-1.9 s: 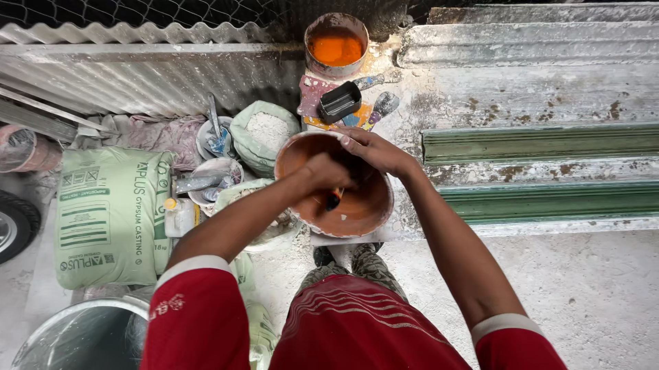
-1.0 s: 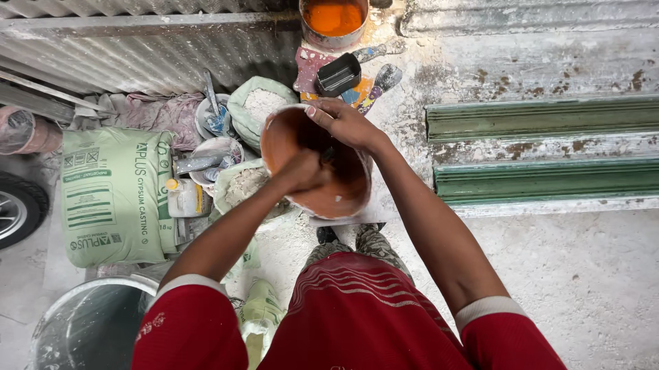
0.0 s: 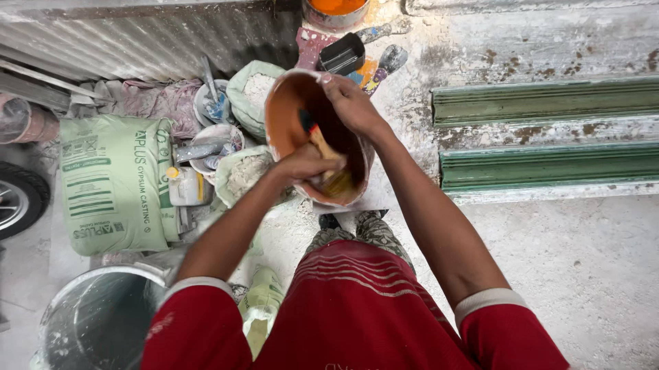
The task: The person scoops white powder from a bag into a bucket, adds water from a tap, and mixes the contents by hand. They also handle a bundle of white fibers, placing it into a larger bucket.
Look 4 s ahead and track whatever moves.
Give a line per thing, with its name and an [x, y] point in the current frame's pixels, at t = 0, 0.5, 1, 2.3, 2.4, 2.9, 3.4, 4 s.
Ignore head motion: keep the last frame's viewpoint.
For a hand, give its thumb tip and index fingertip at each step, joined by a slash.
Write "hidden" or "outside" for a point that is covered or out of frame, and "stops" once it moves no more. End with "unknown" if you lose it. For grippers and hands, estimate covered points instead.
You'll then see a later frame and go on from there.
orange-brown plastic bucket: [318, 138] [325, 153] [324, 153] [376, 192] [384, 203] [486, 275] [567, 287] outside
wide wooden paintbrush: [324, 154] [334, 168] [336, 173] [299, 11] outside outside hidden hidden
left hand: [343, 162]/[341, 160] [343, 185]/[340, 182] [341, 165]/[347, 165] [319, 13]/[318, 13] outside [357, 2]/outside [592, 236]/[581, 230] outside
right hand: [325, 78]/[325, 77] [326, 100]/[323, 95] [323, 105]/[322, 99] [426, 191]/[436, 178] [426, 216]/[438, 206] [506, 311]/[514, 305] [575, 326]/[580, 319] outside

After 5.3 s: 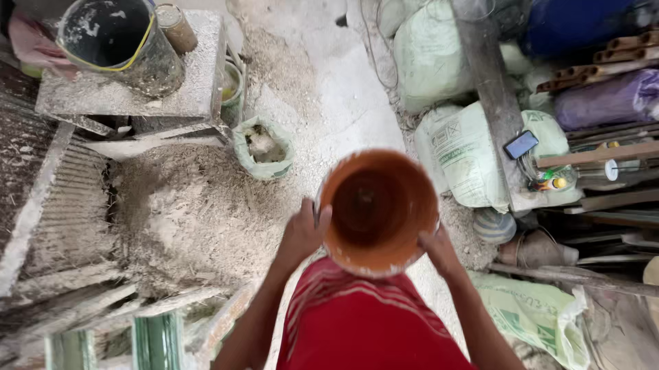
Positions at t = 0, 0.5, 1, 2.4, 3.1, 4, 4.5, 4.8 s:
orange-brown plastic bucket: [378, 213] [384, 18] outside outside outside outside outside outside
left hand: [328, 209]/[315, 211] [342, 2]/[327, 14] outside outside outside outside outside outside
right hand: [421, 237]/[422, 214] [427, 58]/[425, 52] outside outside outside outside outside outside

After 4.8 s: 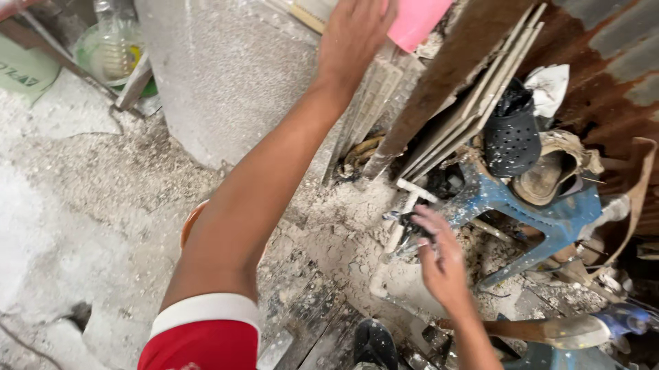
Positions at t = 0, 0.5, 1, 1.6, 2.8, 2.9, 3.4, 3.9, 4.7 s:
pink plastic water dipper: [417, 18] [318, 148] [358, 211] [360, 211] [367, 215] stops
metal tap handle: [414, 222] [414, 222] [396, 208] [398, 208] [402, 206] stops
left hand: [368, 28]/outside [299, 230]/[298, 203] [339, 235]/[335, 243] [341, 237]/[336, 243] [347, 235]/[341, 248] [345, 235]/[339, 249] [343, 238]/[342, 254] [347, 237]/[343, 253] [348, 236]/[343, 253]
right hand: [422, 238]/[415, 221] [385, 225]/[394, 202] [397, 207]/[392, 198] [396, 206]/[395, 197] [396, 206]/[399, 200] [396, 206]/[399, 200] [395, 207]/[397, 198] [397, 207]/[398, 199] [414, 205]/[407, 195]

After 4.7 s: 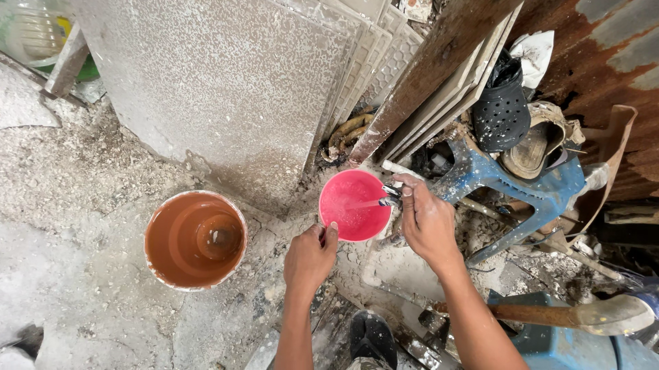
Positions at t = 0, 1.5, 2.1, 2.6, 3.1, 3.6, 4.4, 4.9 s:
right hand: [404, 189]/[395, 179] [414, 198]/[394, 183] stops

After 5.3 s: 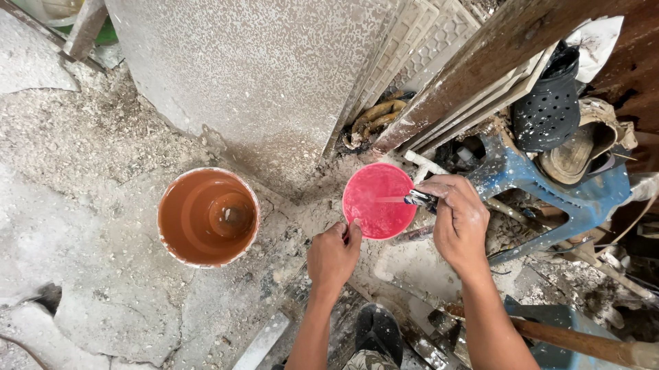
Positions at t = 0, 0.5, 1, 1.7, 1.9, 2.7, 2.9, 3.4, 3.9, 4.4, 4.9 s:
pink plastic water dipper: [379, 201] [379, 203] [315, 205] [167, 264] [160, 268] [122, 246] [148, 228] [250, 171] [381, 194] [378, 190] [370, 186]
metal tap handle: [424, 196] [434, 203] [434, 203] [434, 203] [434, 203] [434, 203] [434, 203] [434, 203] [418, 178] [418, 184] [418, 185]
left hand: [356, 225]/[350, 241] [355, 227]/[351, 243] [294, 232]/[293, 250] [178, 288]/[185, 302] [172, 290]/[180, 305] [149, 267]/[150, 277] [177, 256]/[173, 259] [259, 207]/[251, 211] [368, 227]/[357, 231] [363, 221]/[353, 227] [351, 214]/[344, 222]
right hand: [447, 200]/[425, 186] [454, 211]/[430, 219] [439, 241]/[429, 242] [249, 224]/[263, 213] [244, 227]/[253, 211] [256, 222]/[266, 205] [276, 217]/[276, 193] [466, 230]/[466, 203] [411, 179]/[410, 164] [415, 185]/[411, 170] [427, 179]/[418, 171]

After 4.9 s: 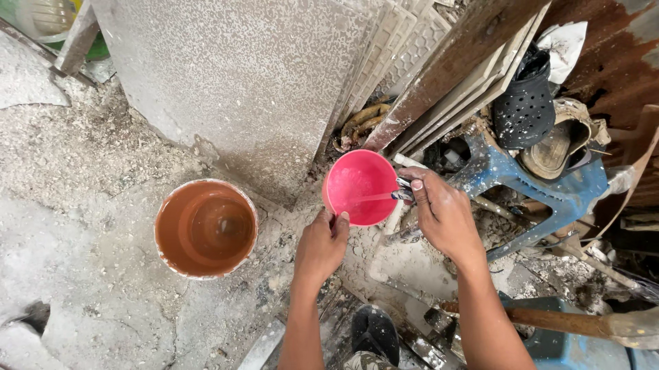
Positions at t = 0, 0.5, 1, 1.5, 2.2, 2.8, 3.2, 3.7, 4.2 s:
pink plastic water dipper: [360, 188] [358, 187] [361, 191] [361, 194] [357, 193] [357, 194] [355, 192] [356, 195] [308, 200]
left hand: [343, 216]/[337, 225] [341, 216]/[339, 223] [345, 217]/[338, 234] [341, 219]/[338, 236] [338, 219]/[334, 234] [336, 219]/[336, 235] [336, 219]/[332, 234] [338, 222]/[333, 238] [299, 234]/[293, 242]
right hand: [414, 178]/[405, 171] [423, 187]/[407, 171] [424, 187]/[405, 175] [425, 187]/[404, 174] [428, 187]/[404, 172] [430, 187]/[405, 170] [429, 184]/[404, 172] [433, 193]/[412, 199] [446, 183]/[430, 185]

